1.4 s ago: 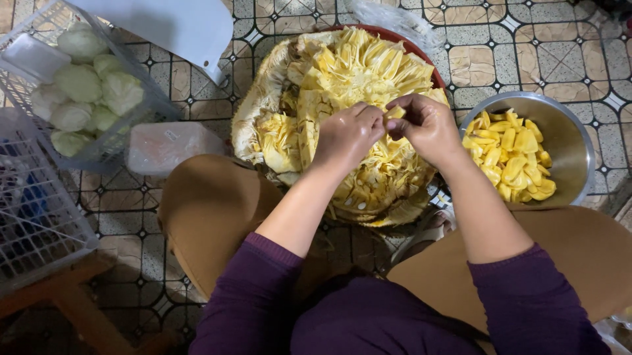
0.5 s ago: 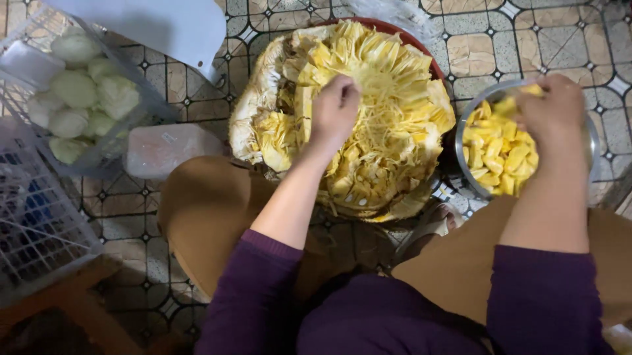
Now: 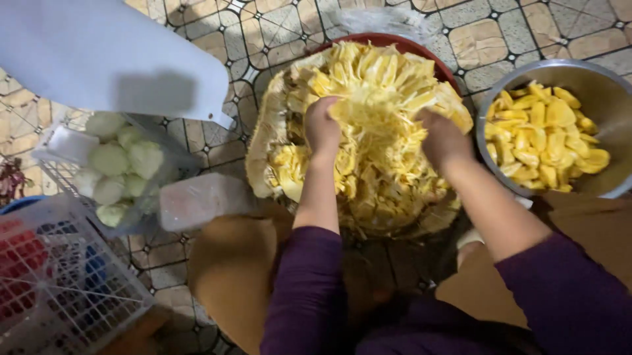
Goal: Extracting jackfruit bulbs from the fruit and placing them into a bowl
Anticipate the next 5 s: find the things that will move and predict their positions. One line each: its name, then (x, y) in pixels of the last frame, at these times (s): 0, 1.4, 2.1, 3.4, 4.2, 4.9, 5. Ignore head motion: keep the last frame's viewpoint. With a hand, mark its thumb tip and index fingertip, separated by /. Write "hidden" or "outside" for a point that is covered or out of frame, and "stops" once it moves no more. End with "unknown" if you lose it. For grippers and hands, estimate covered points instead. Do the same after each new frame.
yellow jackfruit bulb: hidden hidden hidden (376, 136) (378, 130) (364, 146) (359, 143)
left hand: (332, 109)/(335, 103) (340, 137)/(302, 129) (335, 136)/(299, 127) (388, 141)/(387, 127) (383, 134)/(374, 116) (371, 137)/(365, 120) (363, 132)/(355, 117)
right hand: (427, 139)/(417, 125) (343, 120)/(352, 118) (350, 116)/(355, 108) (390, 132)/(388, 124) (393, 121)/(391, 132) (400, 118)/(397, 112) (382, 133)/(380, 123)

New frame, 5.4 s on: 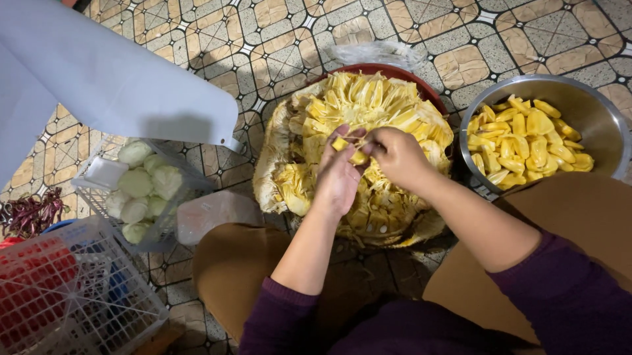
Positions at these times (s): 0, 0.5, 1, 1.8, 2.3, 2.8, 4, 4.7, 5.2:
yellow jackfruit bulb: (351, 151) (333, 169) hidden hidden hidden hidden hidden hidden hidden
jackfruit bulb cluster with pale fibers: hidden hidden hidden hidden hidden hidden (381, 162) (378, 169) (384, 177)
left hand: (352, 147)/(346, 129) (324, 152)/(322, 153) (328, 144)/(315, 137) (340, 166)/(307, 171) (317, 170)/(306, 172) (331, 167)/(302, 170) (382, 175)/(397, 168) (387, 187)/(369, 156) (377, 190)/(379, 174)
right hand: (367, 150)/(366, 151) (376, 160)/(376, 146) (437, 137)/(435, 120) (349, 162)/(345, 156) (340, 166)/(348, 167) (357, 169)/(355, 163) (394, 149)/(391, 150) (386, 163)/(387, 155) (407, 173)/(392, 166)

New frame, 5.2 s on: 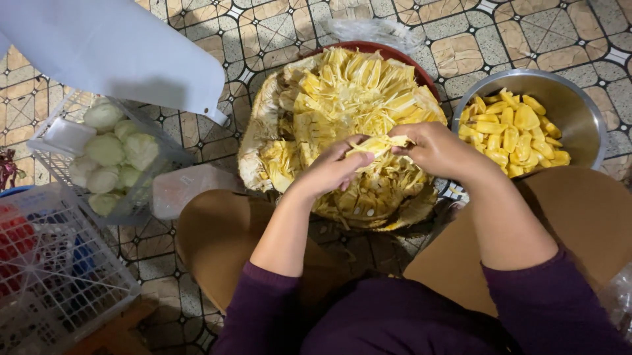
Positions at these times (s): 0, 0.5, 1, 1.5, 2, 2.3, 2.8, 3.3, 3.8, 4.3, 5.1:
jackfruit bulb cluster with pale fibers: (377, 146) (372, 141) (363, 153) (372, 149) (351, 147) (351, 147) (364, 143) (353, 132) (352, 136) (352, 141) (355, 133)
left hand: (370, 157)/(372, 143) (360, 157)/(368, 138) (359, 136)/(355, 145) (362, 147)/(362, 138) (359, 151)/(351, 142) (364, 166)/(355, 145) (370, 161)/(357, 131) (354, 138)/(345, 115) (348, 139)/(344, 119) (355, 132)/(351, 135) (356, 127)/(358, 118)
right hand: (401, 144)/(386, 136) (394, 146)/(382, 124) (385, 160)/(379, 153) (389, 132)/(380, 133) (370, 154)/(365, 142) (376, 142)/(370, 142) (401, 114)/(392, 126) (364, 139)/(375, 133) (373, 136)/(371, 138) (372, 145)/(368, 143) (378, 127)/(377, 130)

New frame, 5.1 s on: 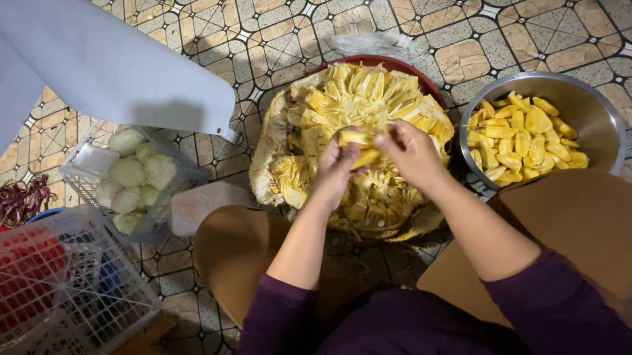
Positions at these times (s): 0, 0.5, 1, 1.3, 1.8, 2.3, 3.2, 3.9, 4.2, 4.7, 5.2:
jackfruit bulb cluster with pale fibers: (359, 147) (363, 151) (362, 149) (368, 146) (377, 147) (371, 150) (357, 150) (359, 148) (366, 144) (371, 144) (364, 146)
left hand: (360, 142)/(362, 132) (367, 144)/(362, 143) (360, 145)/(358, 130) (375, 154)/(367, 130) (377, 152)/(372, 141) (360, 150)/(360, 128) (358, 146)/(356, 146) (348, 144)/(347, 149) (360, 145)/(354, 136) (368, 144)/(360, 133) (373, 152)/(368, 155)
right hand: (382, 140)/(381, 143) (382, 148)/(376, 143) (376, 146)/(382, 152) (387, 141)/(384, 146) (404, 128)/(396, 131) (384, 141)/(384, 137) (374, 157)/(380, 146) (379, 146)/(381, 148) (384, 147)/(391, 145) (384, 141)/(390, 148) (381, 157)/(379, 158)

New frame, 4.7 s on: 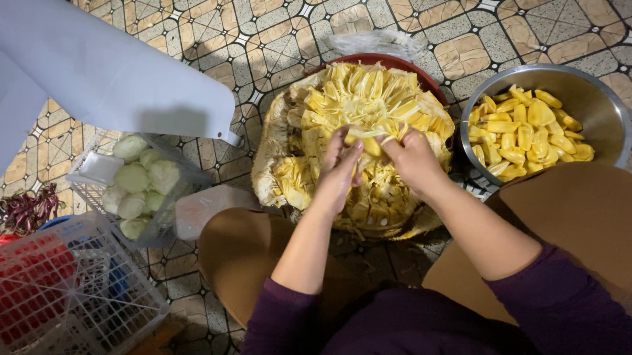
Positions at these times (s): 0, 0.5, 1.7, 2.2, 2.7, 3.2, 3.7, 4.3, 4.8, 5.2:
jackfruit bulb cluster with pale fibers: (366, 142) (360, 144) (489, 122) hidden hidden hidden hidden hidden hidden hidden
left hand: (363, 142)/(355, 132) (368, 150)/(364, 154) (367, 156)/(361, 134) (333, 175)/(315, 157) (334, 186)/(315, 158) (328, 186)/(315, 157) (359, 137)/(372, 141) (346, 142)/(357, 139) (341, 146)/(356, 140) (350, 147)/(355, 141)
right hand: (379, 139)/(385, 145) (377, 154)/(375, 156) (484, 107)/(496, 106) (355, 172)/(351, 161) (361, 154)/(363, 150) (383, 157)/(382, 149) (366, 157)/(365, 142) (397, 189)/(401, 184) (387, 169)/(382, 159) (386, 166)/(386, 153)

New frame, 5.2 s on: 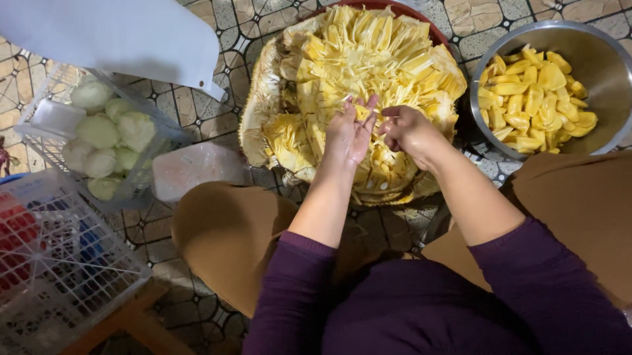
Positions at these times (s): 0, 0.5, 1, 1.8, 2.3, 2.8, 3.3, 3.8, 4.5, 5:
yellow jackfruit bulb: (361, 112) (365, 103) (366, 104) (363, 107) (354, 107) (356, 106) (364, 109) (374, 101) (397, 103) (390, 104)
left hand: (347, 103)/(352, 96) (360, 101)/(363, 98) (369, 103)/(367, 90) (364, 106)/(364, 95) (352, 105)/(352, 94) (357, 103)/(358, 99) (365, 108)/(371, 104) (365, 106)/(365, 102) (393, 118)/(393, 101) (383, 103)/(389, 105)
right hand: (386, 125)/(386, 111) (379, 115)/(379, 100) (383, 120)/(378, 97) (386, 109)/(379, 108) (393, 107)/(382, 105) (386, 113)/(376, 107) (384, 114)/(382, 112) (384, 121)/(390, 112) (409, 96)/(404, 97) (403, 102)/(396, 106)

